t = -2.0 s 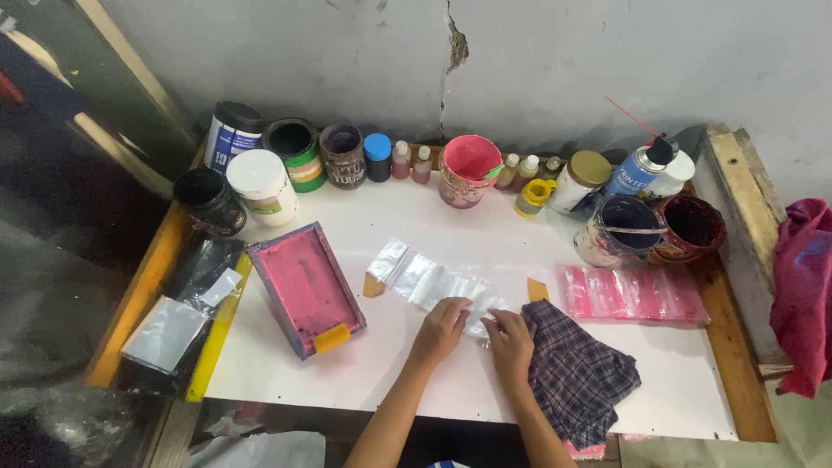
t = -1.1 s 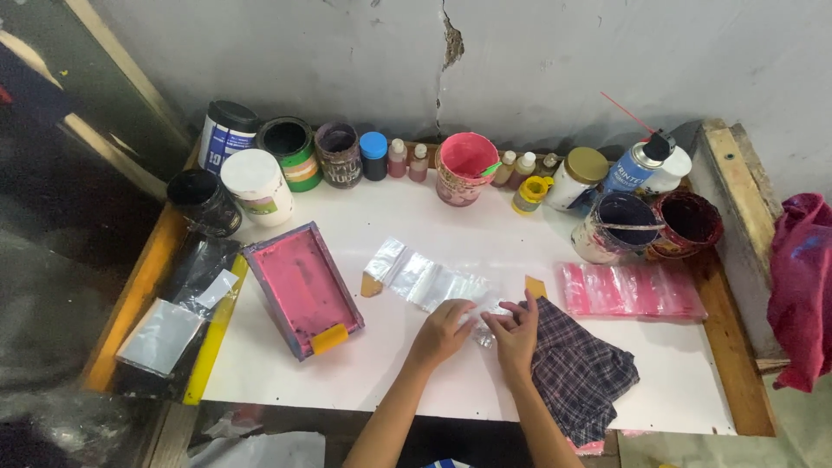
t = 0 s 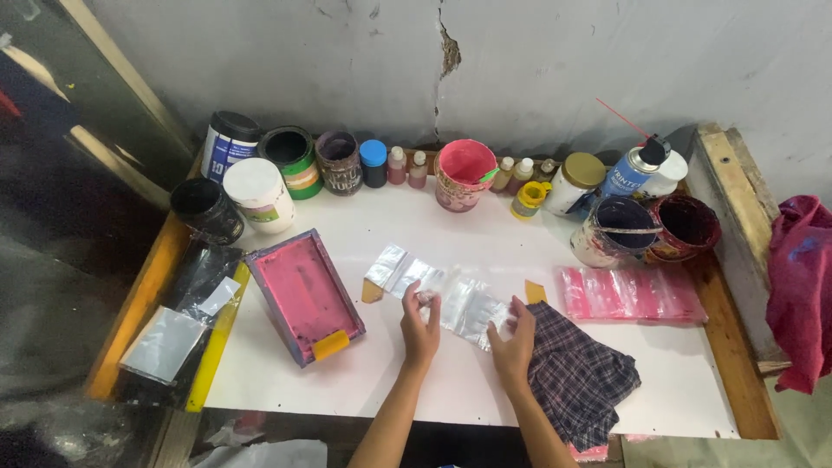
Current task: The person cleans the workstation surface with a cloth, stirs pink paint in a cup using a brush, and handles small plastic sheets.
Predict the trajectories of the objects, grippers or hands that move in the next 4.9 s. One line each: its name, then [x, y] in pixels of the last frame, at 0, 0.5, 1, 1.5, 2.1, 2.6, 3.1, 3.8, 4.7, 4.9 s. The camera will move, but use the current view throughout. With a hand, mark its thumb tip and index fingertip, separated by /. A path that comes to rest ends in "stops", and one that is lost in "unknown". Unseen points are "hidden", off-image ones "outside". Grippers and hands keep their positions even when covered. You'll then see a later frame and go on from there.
single clear plastic sheet: hidden hidden [444, 273] [444, 293] [463, 303] [529, 317] [457, 256] [349, 205] [369, 220] [369, 220]
stack of clear plastic sheets: [442, 294] [434, 291] [428, 291] [434, 296] [436, 300] [440, 298] [434, 293] [420, 289] [429, 293] [431, 291]
left hand: [437, 300]/[418, 284] [471, 317]/[466, 296] [481, 327]/[476, 300] [387, 273]/[414, 269] [380, 266]/[377, 258] [372, 269]/[382, 259] [438, 303]/[439, 296] [445, 308]/[440, 301] [447, 312]/[430, 294] [446, 311]/[430, 294]
right hand: [490, 326]/[516, 299] [472, 287]/[474, 289] [454, 260]/[456, 259] [479, 287]/[478, 286] [509, 312]/[502, 317] [552, 315]/[547, 315] [468, 228]/[472, 224] [385, 190]/[384, 198] [448, 263]/[449, 265] [445, 276]/[449, 280]

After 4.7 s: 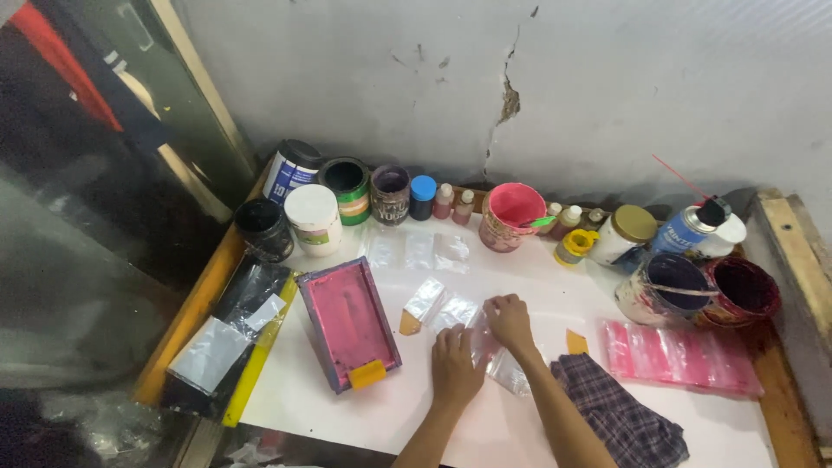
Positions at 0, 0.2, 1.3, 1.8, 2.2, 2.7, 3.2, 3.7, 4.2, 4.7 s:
stack of clear plastic sheets: [468, 330] [471, 328] [487, 349] [481, 356] [457, 365] [314, 400] [279, 388] [290, 385] stops
left hand: [487, 352]/[472, 331] [486, 351]/[472, 332] [479, 346]/[467, 327] [465, 347]/[468, 352] [440, 352]/[446, 355] [451, 356]/[456, 353] [450, 358]/[456, 354] [443, 347]/[446, 342] [482, 295]/[477, 309] [487, 296]/[484, 306]
right hand: [489, 301]/[488, 303] [485, 315]/[488, 318] [494, 332]/[491, 303] [507, 335]/[505, 310] [468, 355]/[466, 356] [325, 379]/[326, 377] [284, 381]/[303, 347] [444, 351]/[440, 341] [516, 313]/[512, 308] [485, 233]/[518, 215]

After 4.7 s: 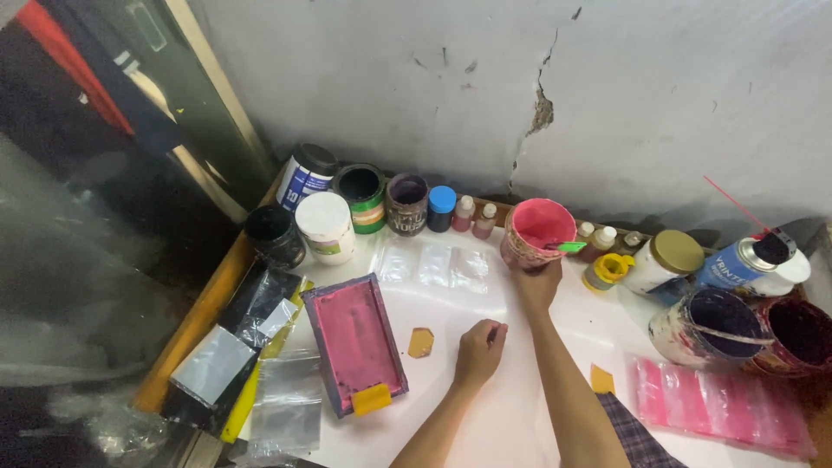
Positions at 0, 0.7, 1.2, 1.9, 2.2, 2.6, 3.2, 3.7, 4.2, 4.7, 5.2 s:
pink paint cup: [538, 234] [532, 324] [515, 348] [519, 368] [522, 360] [528, 366] [523, 366] [516, 363] [513, 364] [530, 381] [521, 368]
green-handled brush: [566, 247] [566, 247] [566, 247] [555, 416] [573, 422] [559, 433] [560, 432] [549, 406] [546, 408] [544, 342] [550, 367]
left hand: [503, 325]/[499, 336] [548, 384]/[505, 315] [537, 387]/[494, 318] [552, 405]/[521, 335] [546, 379]/[502, 347] [536, 386]/[505, 348] [536, 391]/[499, 348] [535, 402]/[495, 334] [533, 406]/[495, 332] [554, 425]/[527, 358] [548, 415]/[506, 339]
right hand: [505, 256]/[543, 239] [500, 358]/[517, 329] [522, 399]/[547, 351] [551, 434]/[548, 409] [568, 434]/[568, 412] [553, 442]/[553, 424] [555, 442]/[554, 425] [543, 420]/[548, 394] [540, 424]/[534, 388] [539, 355]/[524, 345] [544, 382]/[531, 366]

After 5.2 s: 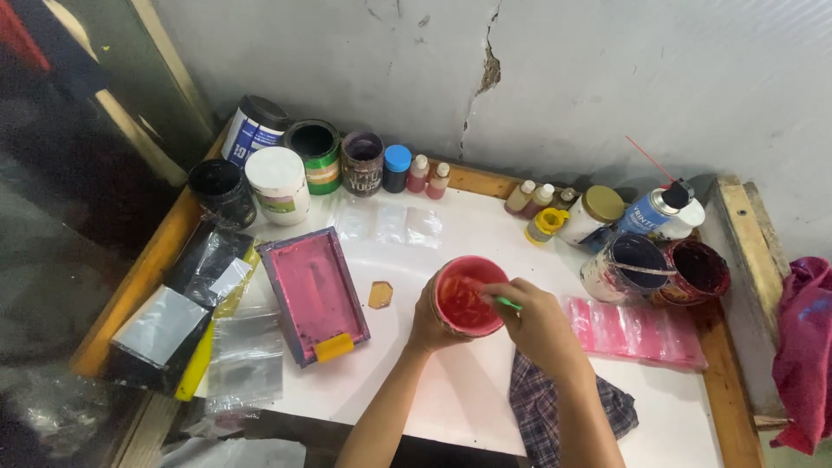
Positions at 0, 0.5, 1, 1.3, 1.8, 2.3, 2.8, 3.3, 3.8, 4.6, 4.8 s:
green-handled brush: [495, 298] [482, 322] [477, 341] [516, 323] [522, 331] [521, 348] [496, 355] [461, 351] [465, 345] [480, 333] [468, 347]
left hand: [494, 334]/[457, 270] [487, 320]/[455, 262] [487, 305]/[454, 261] [484, 309]/[443, 276] [481, 306]/[440, 278] [477, 302]/[440, 282] [484, 322]/[437, 279] [479, 305]/[446, 272] [482, 306]/[456, 267] [489, 324]/[454, 269] [486, 319]/[459, 270]
right hand: [490, 303]/[479, 291] [479, 333]/[464, 315] [471, 349]/[459, 322] [508, 328]/[503, 309] [520, 344]/[516, 324] [523, 360]/[524, 336] [499, 366]/[496, 345] [455, 357]/[453, 333] [460, 351]/[456, 327] [482, 341]/[476, 308] [468, 355]/[460, 329]

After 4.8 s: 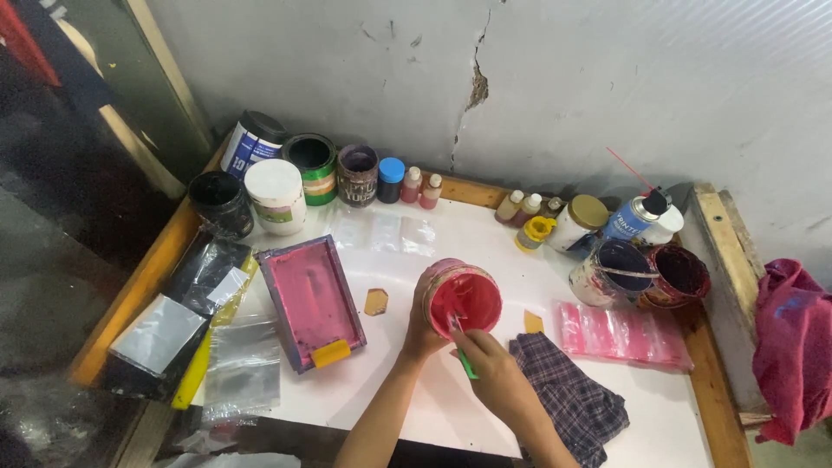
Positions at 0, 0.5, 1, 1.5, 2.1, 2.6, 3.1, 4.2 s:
green-handled brush: [462, 348] [470, 351] [480, 345] [480, 340] [482, 342] [480, 348] [448, 346] [491, 336]
left hand: [478, 321]/[451, 273] [479, 320]/[451, 272] [481, 326]/[445, 282] [479, 320]/[441, 283] [480, 325]/[453, 277] [477, 322]/[453, 278] [464, 309]/[442, 279] [473, 322]/[444, 275]
right hand: [462, 357]/[454, 331] [464, 361]/[459, 333] [476, 356]/[471, 333] [476, 344]/[473, 328] [483, 345]/[475, 331] [480, 356]/[478, 335] [444, 359]/[441, 336] [493, 339]/[485, 320]

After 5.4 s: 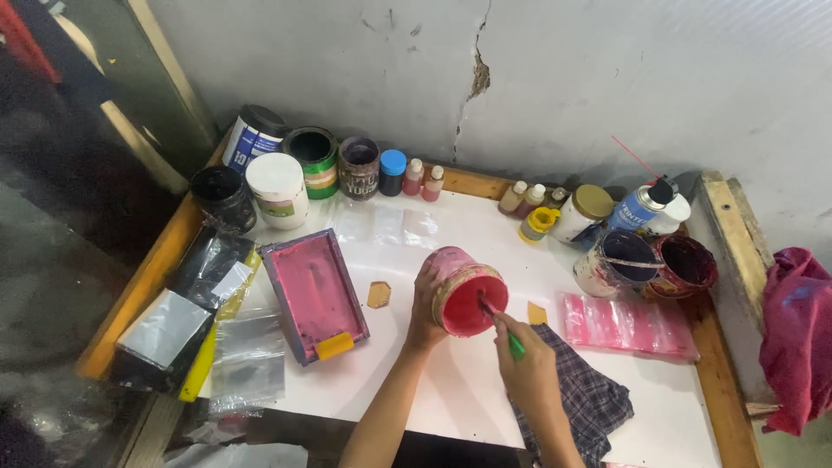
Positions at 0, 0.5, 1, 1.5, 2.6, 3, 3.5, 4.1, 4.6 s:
pink paint cup: [465, 291] [465, 290] [467, 291] [468, 292] [473, 301] [472, 299] [469, 291] [468, 257] [487, 198]
green-handled brush: [502, 326] [496, 330] [491, 332] [478, 335] [485, 335] [476, 348] [500, 321] [492, 279] [492, 279]
dark plaid cloth: [581, 390] [581, 390] [581, 390] [581, 390] [581, 390] [581, 390] [581, 390] [572, 383] [567, 375]
left hand: [481, 314]/[442, 281] [470, 302]/[438, 281] [473, 303]/[442, 281] [478, 307]/[442, 280] [487, 330]/[456, 274] [488, 317]/[469, 271] [484, 316]/[449, 264] [492, 286]/[459, 240] [509, 221]/[481, 182]
right hand: [498, 331]/[496, 311] [493, 336]/[491, 316] [485, 336]/[483, 316] [472, 338]/[470, 318] [479, 340]/[476, 309] [468, 356]/[464, 328] [496, 326]/[494, 312] [513, 347]/[533, 330] [516, 348]/[516, 345]

